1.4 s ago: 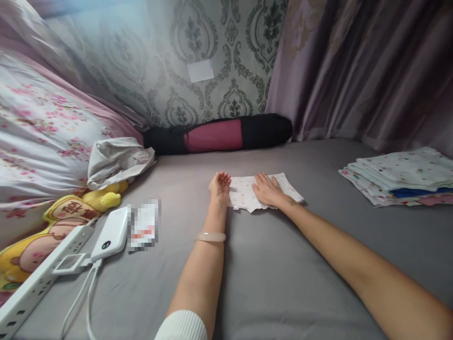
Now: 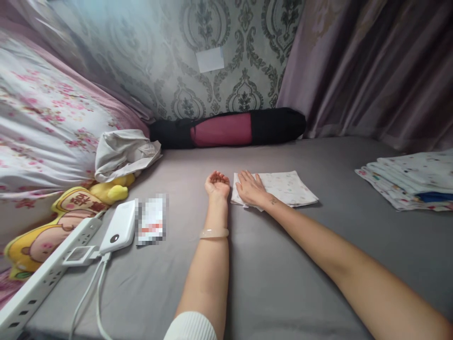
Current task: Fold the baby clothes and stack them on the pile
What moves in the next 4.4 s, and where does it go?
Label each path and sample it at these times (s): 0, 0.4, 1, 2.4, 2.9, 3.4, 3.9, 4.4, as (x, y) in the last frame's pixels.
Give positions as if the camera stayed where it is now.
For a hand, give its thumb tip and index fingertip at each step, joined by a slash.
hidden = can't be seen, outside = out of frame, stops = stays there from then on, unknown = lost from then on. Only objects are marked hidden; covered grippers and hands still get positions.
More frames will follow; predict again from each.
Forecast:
right hand: (238, 183)/(239, 175) (234, 185)/(234, 176) (234, 188)/(233, 180) (247, 183)/(247, 176) (254, 185)/(254, 176) (265, 184)/(265, 176) (272, 183)/(271, 175) (282, 181)/(281, 174)

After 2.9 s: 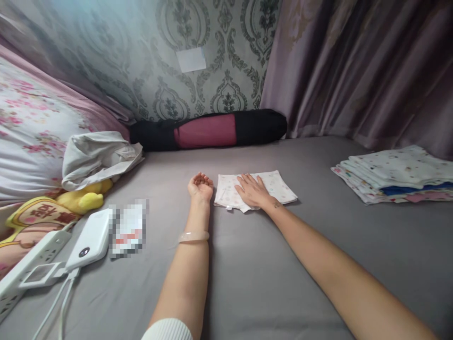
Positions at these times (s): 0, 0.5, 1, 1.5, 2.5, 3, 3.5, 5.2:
left hand: (200, 176)/(199, 174) (200, 175)/(200, 175) (201, 176)/(201, 175) (201, 176)/(201, 175) (201, 177)/(201, 175) (230, 174)/(229, 169) (242, 185)/(238, 178) (232, 182)/(220, 186)
right hand: (237, 185)/(238, 177) (248, 185)/(249, 177) (255, 183)/(255, 175) (264, 180)/(264, 173) (268, 179)/(271, 173) (262, 178)/(265, 172) (261, 180)/(262, 173) (283, 187)/(286, 187)

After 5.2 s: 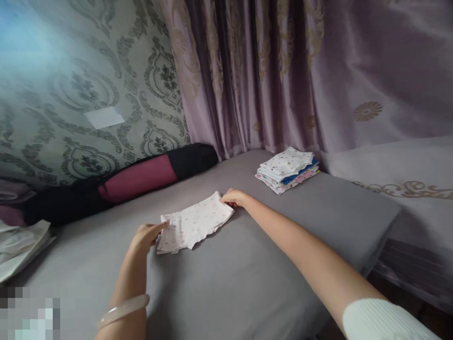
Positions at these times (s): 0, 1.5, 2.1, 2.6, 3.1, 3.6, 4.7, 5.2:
folded white patterned baby garment: (195, 223) (291, 151) (288, 156) (285, 160) stops
left hand: (173, 222)/(162, 231) (273, 158)/(273, 162) (271, 160)/(271, 165) (228, 189)/(226, 190) (193, 217)/(189, 212) stops
right hand: (222, 205)/(224, 205) (295, 135)/(298, 133) (296, 144)/(300, 144) (292, 150)/(296, 150) (295, 152)/(297, 155) (264, 162)/(267, 158) (282, 153)/(287, 149) unknown

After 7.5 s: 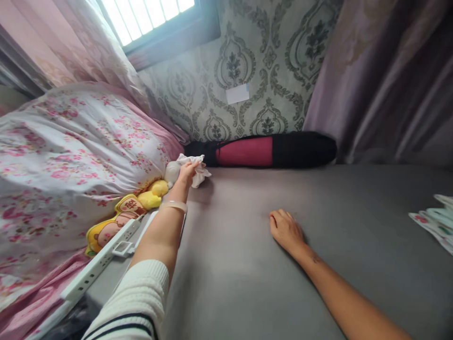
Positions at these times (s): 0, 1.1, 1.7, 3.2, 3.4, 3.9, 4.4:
white long-sleeved baby shirt: (193, 170) (281, 189) (315, 192) (292, 236) (292, 236) (289, 201) (295, 164)
left hand: (201, 159)/(199, 163) (290, 193)/(280, 199) (314, 212)/(300, 205) (255, 195)/(256, 191) (251, 190)/(249, 190) (243, 138)/(242, 141) (252, 127)/(250, 132)
right hand: (273, 217)/(270, 220) (310, 188)/(307, 191) (353, 175)/(365, 186) (328, 198)/(323, 196) (332, 197)/(328, 195) (354, 145)/(368, 134) unknown

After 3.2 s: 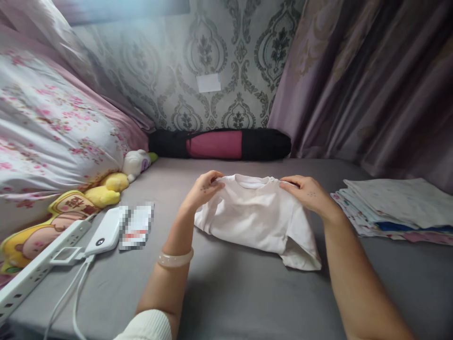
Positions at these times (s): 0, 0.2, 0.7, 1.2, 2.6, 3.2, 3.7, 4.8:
white long-sleeved baby shirt: (253, 215) (253, 214) (249, 182) (254, 154) (258, 212) (247, 240) (247, 237) (247, 212)
left hand: (225, 184)/(226, 180) (221, 179)/(219, 179) (213, 128)/(213, 131) (222, 119)/(220, 123) (208, 128)/(208, 135) (224, 189)/(226, 188) (232, 184)/(232, 182) (212, 184)/(207, 188)
right hand: (281, 183)/(278, 182) (283, 182)/(281, 181) (298, 141)/(307, 133) unknown

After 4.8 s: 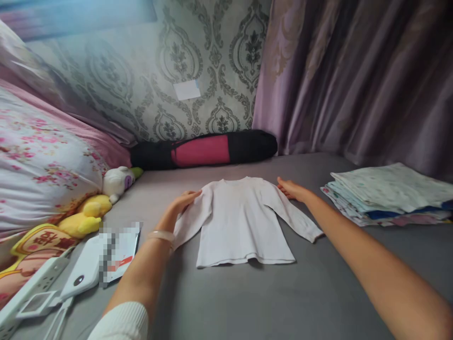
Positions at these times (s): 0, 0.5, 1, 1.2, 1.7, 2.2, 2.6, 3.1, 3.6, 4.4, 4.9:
left hand: (202, 195)/(197, 199) (183, 224)/(183, 221) (167, 199)/(171, 195) (172, 199)/(171, 195) (205, 250)/(197, 260) (198, 251)/(191, 258) (215, 245)/(212, 244) (283, 249)/(280, 234) (274, 241)/(257, 221) (262, 231)/(253, 223) (260, 231)/(246, 214)
right hand: (276, 179)/(273, 190) (299, 215)/(290, 205) (312, 191)/(303, 187) (311, 189)/(304, 186) (280, 244)/(291, 254) (285, 246)/(296, 253) (283, 230)/(287, 237) (276, 199)/(270, 200) (251, 209)/(246, 203) (249, 179)/(247, 179) (249, 179)/(248, 178)

